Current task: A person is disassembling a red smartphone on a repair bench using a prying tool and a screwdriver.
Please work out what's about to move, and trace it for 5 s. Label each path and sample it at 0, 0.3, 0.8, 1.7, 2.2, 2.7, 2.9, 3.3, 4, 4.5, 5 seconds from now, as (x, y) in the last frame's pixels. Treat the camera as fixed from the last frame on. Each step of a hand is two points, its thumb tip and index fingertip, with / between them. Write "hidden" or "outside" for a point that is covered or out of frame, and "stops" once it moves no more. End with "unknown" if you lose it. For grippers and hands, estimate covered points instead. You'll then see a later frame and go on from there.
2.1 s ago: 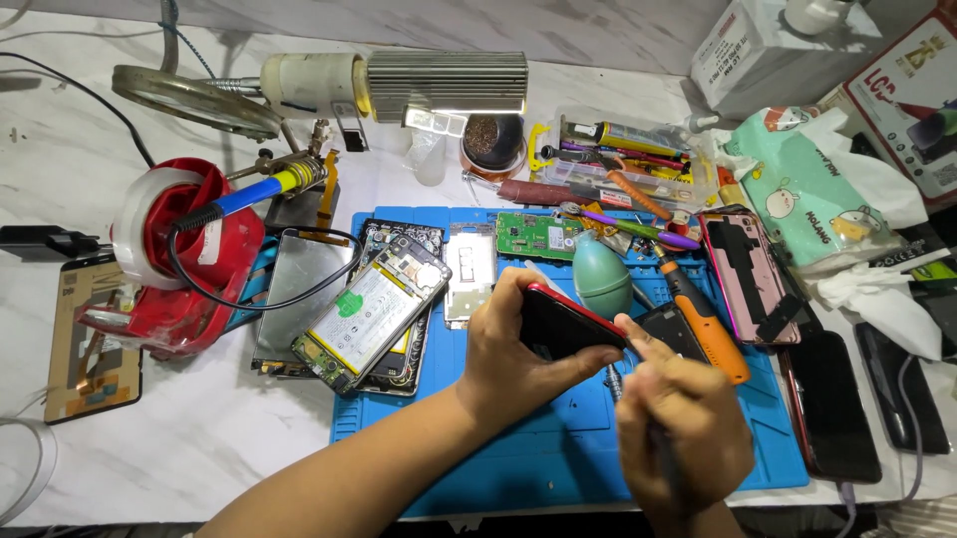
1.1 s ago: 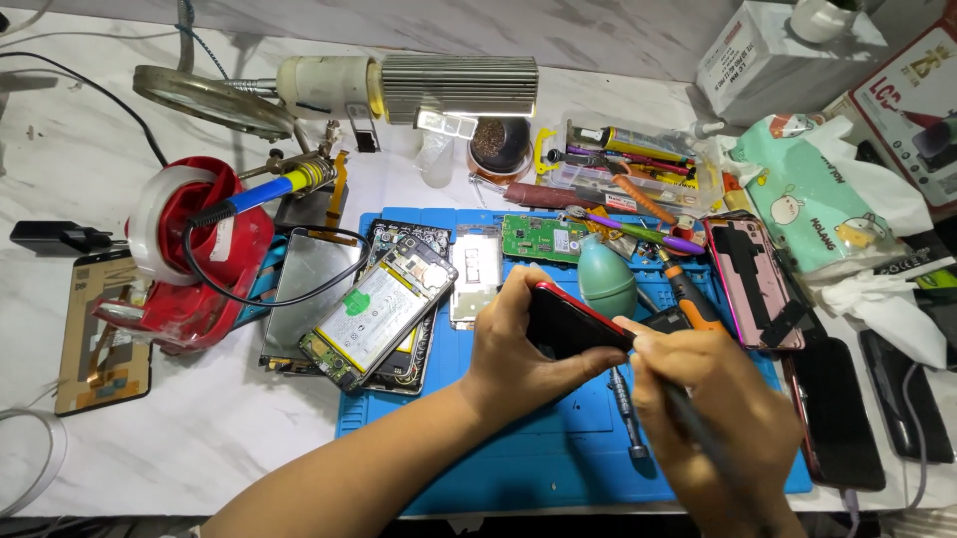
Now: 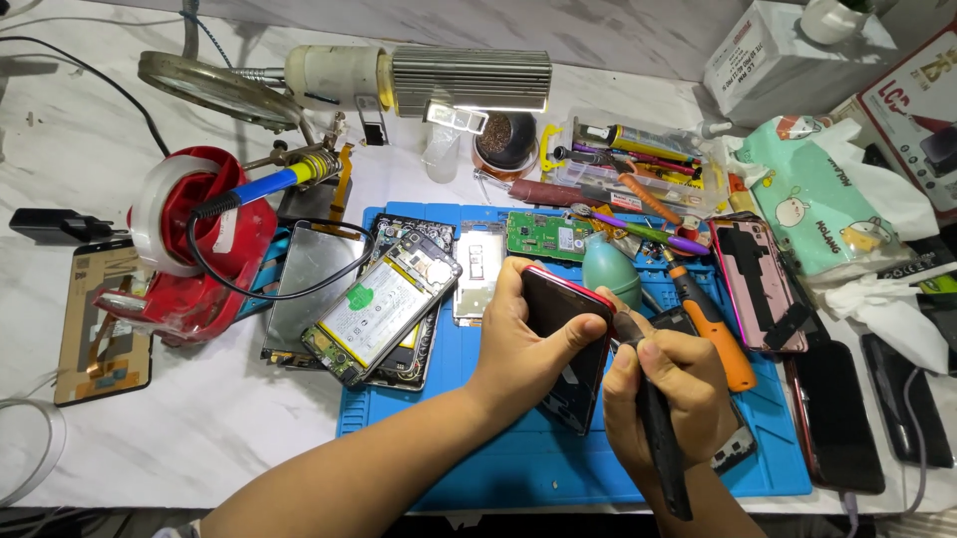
red smartphone: (568, 344) (567, 343) (568, 344) (560, 332) (567, 331) (562, 333) (558, 334) (545, 329) (537, 330) (530, 319) (535, 328)
black-handled prying tool: (653, 415) (653, 412) (643, 414) (609, 400) (623, 397) (648, 385) (628, 389) (658, 347) (646, 359) (623, 396) (639, 408)
left hand: (598, 321)/(548, 293) (600, 319)/(549, 292) (599, 318)/(548, 292) (588, 309)/(536, 284) (594, 307)/(544, 286) (587, 296)/(540, 271) (583, 294)/(541, 271) (576, 272)/(533, 269) (577, 280)/(524, 257) (564, 270)/(514, 253) (573, 283)/(518, 258)
right hand: (630, 354)/(655, 351) (626, 353)/(648, 353) (621, 358)/(647, 355) (602, 334)/(613, 331) (613, 332)/(626, 333) (621, 325)/(642, 323) (608, 328)/(622, 328) (616, 300)/(623, 314) (595, 324)/(606, 316) (579, 346)/(581, 336) (583, 360)/(594, 354)

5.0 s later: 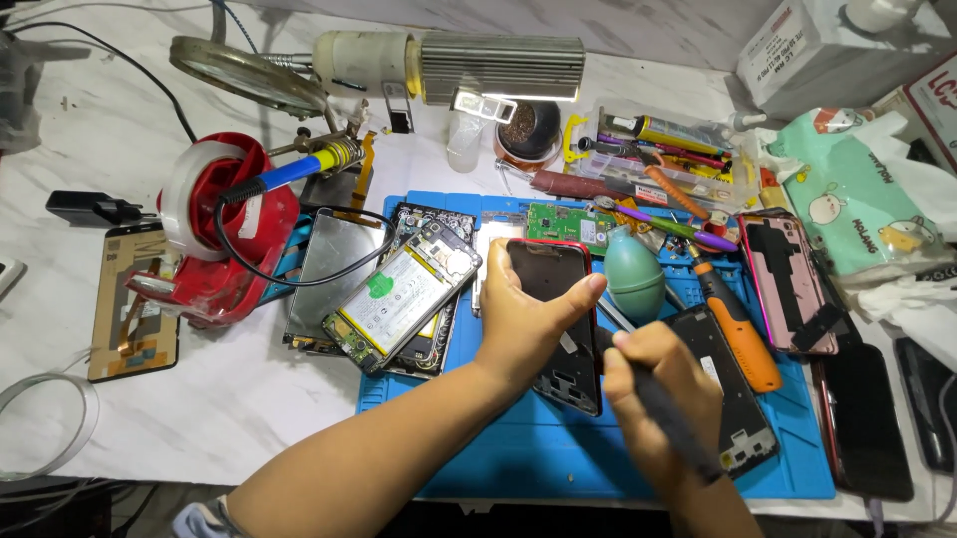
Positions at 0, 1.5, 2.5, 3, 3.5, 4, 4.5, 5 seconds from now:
red smartphone: (558, 324) (554, 333) (560, 296) (560, 293) (561, 295) (572, 292) (569, 305) (571, 310)
black-handled prying tool: (664, 409) (659, 444) (659, 460) (679, 441) (624, 447) (682, 413) (647, 460) (646, 471)
left hand: (599, 279)/(542, 252) (589, 279)/(543, 246) (607, 298)/(509, 212) (605, 294)/(510, 207) (608, 300)/(512, 214) (598, 313)/(517, 205) (567, 324)/(574, 216) (564, 333)/(578, 210)
right hand: (606, 359)/(618, 352) (609, 402)/(617, 396) (626, 404)/(636, 412) (629, 398)/(651, 393) (618, 382)/(614, 391) (637, 371)/(653, 375) (608, 412)/(631, 415) (611, 431)/(635, 433)

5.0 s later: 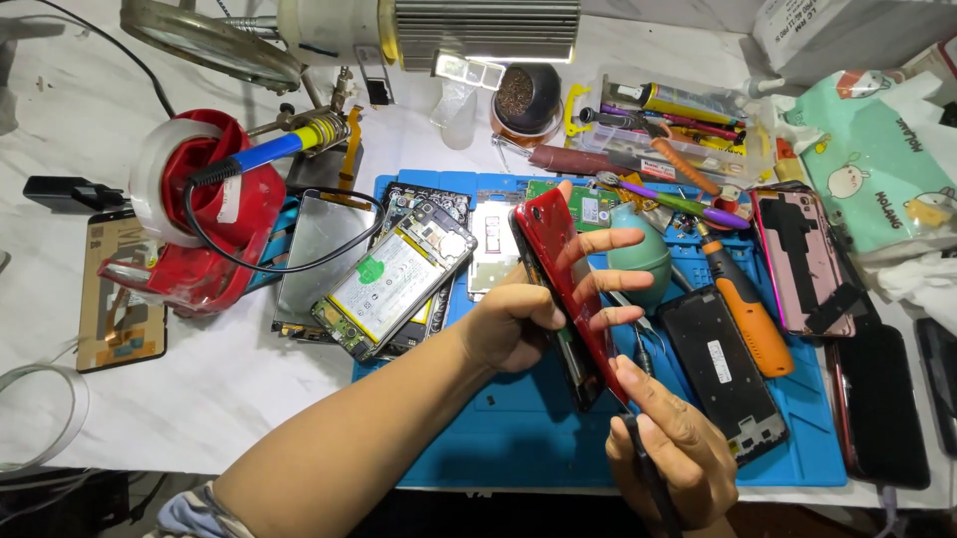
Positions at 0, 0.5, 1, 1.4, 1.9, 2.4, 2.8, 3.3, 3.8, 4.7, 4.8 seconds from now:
black-handled prying tool: (648, 468) (646, 459) (639, 462) (630, 468) (611, 470) (606, 469) (614, 467) (656, 441) (647, 436) (690, 451) (692, 451)
left hand: (562, 321)/(576, 188) (548, 275)/(627, 239) (547, 266)/(634, 247) (544, 274)/(650, 262) (543, 284)/(657, 274) (543, 287)/(656, 274) (543, 280)/(653, 268) (565, 279)/(621, 266) (562, 257)/(613, 248) (566, 258)/(553, 248) (565, 258)/(553, 249)
right hand: (611, 425)/(636, 428) (618, 420)/(643, 425) (614, 439)/(641, 436) (604, 451)/(627, 445) (590, 460)/(615, 458) (586, 459)/(609, 457) (591, 453)/(615, 451) (637, 424)/(664, 424) (629, 420)/(655, 414) (658, 417)/(675, 401) (658, 420)/(674, 403)

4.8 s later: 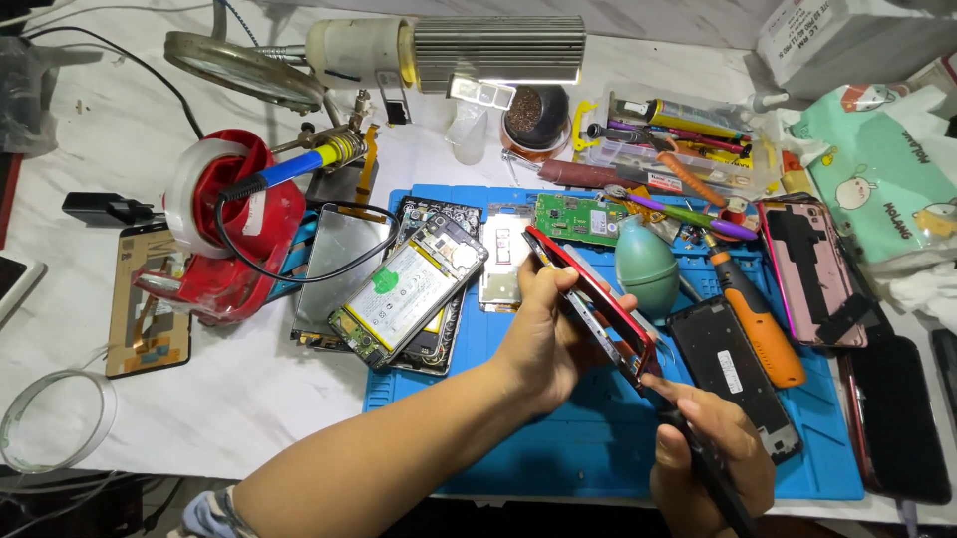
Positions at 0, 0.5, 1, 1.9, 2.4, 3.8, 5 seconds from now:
red smartphone: (592, 302) (593, 300) (588, 297) (597, 296) (601, 293) (670, 385) (656, 375)
black-handled prying tool: (701, 457) (696, 456) (681, 457) (702, 451) (688, 464) (879, 420) (871, 463)
left hand: (575, 268)/(562, 260) (572, 269)/(560, 259) (573, 279)/(540, 255) (587, 284)/(549, 250) (590, 284)/(567, 205) (655, 350)/(684, 329) (631, 311)/(654, 307)
right hand: (668, 426)/(683, 410) (658, 422)/(676, 411) (654, 402)/(671, 396) (670, 382)/(687, 374) (650, 394)/(665, 356) (761, 376)/(749, 396) (772, 385)/(780, 410)

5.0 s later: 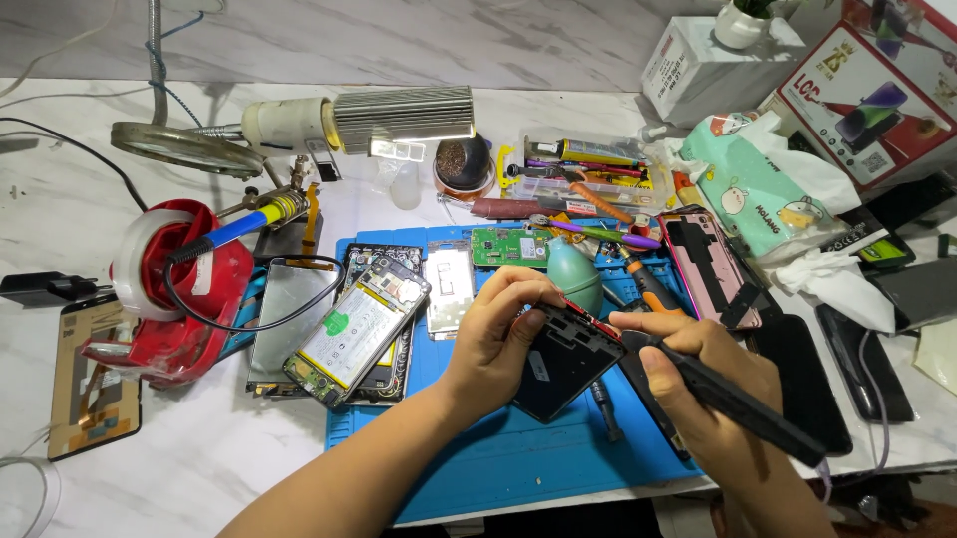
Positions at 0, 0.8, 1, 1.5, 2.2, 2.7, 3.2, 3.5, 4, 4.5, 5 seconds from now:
red smartphone: (565, 359) (555, 347) (559, 346) (563, 341) (565, 348) (556, 344) (503, 339) (508, 337) (510, 339) (509, 339) (519, 337)
black-handled prying tool: (724, 398) (652, 406) (647, 409) (663, 394) (641, 420) (622, 434) (554, 482) (562, 477) (633, 440) (625, 447) (620, 447)
left hand: (537, 307)/(558, 303) (527, 295)/(547, 288) (529, 293)/(548, 287) (530, 292)/(548, 285) (530, 294)/(548, 288) (518, 287)/(535, 280) (465, 288)/(448, 272) (493, 301)/(452, 274) (493, 292)/(454, 275) (490, 286)/(453, 275) (499, 290)/(472, 276)
right hand: (647, 350)/(661, 371) (616, 351)/(627, 364) (610, 353)/(622, 367) (612, 363)/(607, 364) (599, 383)/(593, 377) (580, 401)/(592, 412) (528, 418)/(541, 427) (535, 412)/(547, 430) (585, 398)/(590, 422) (577, 407)/(588, 432) (569, 404)/(580, 419)

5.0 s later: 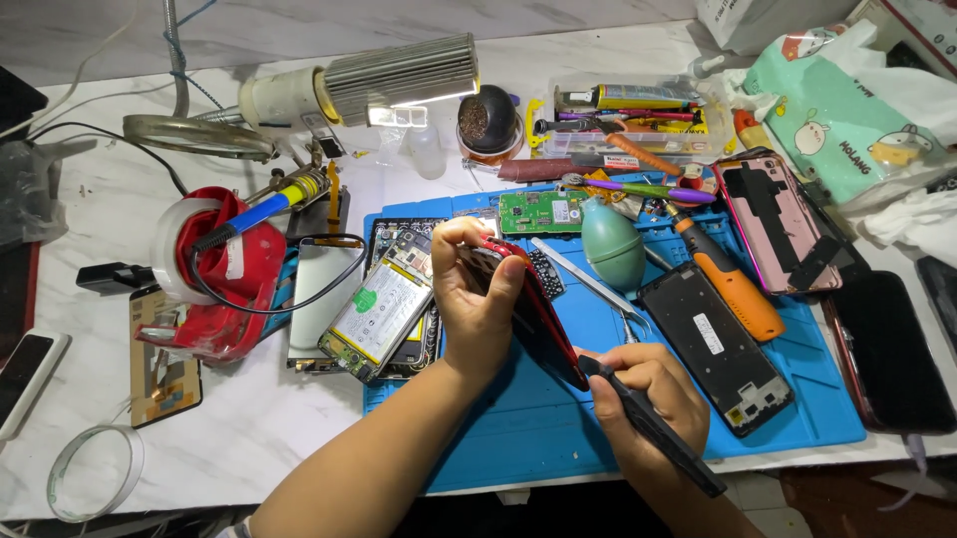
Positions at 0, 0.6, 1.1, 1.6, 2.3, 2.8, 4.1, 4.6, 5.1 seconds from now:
red smartphone: (535, 312) (533, 313) (531, 313) (531, 313) (532, 307) (532, 304) (536, 312) (532, 303) (507, 300)
black-handled prying tool: (653, 427) (643, 420) (611, 422) (610, 416) (660, 407) (644, 420) (595, 464) (616, 486) (593, 360)
left hand: (510, 262)/(483, 248) (529, 268)/(490, 254) (530, 266)/(485, 261) (541, 267)/(486, 265) (539, 264)/(482, 250) (538, 261)/(482, 249) (526, 273)/(487, 254) (505, 250)/(474, 238) (464, 220)/(458, 208)
right hand: (596, 381)/(610, 396) (585, 375)/(598, 377) (576, 364)/(592, 373) (581, 361)/(593, 359) (602, 367)/(610, 384) (590, 374)/(605, 379) (572, 394)/(589, 399) (575, 435)/(595, 433) (621, 353)/(631, 314)

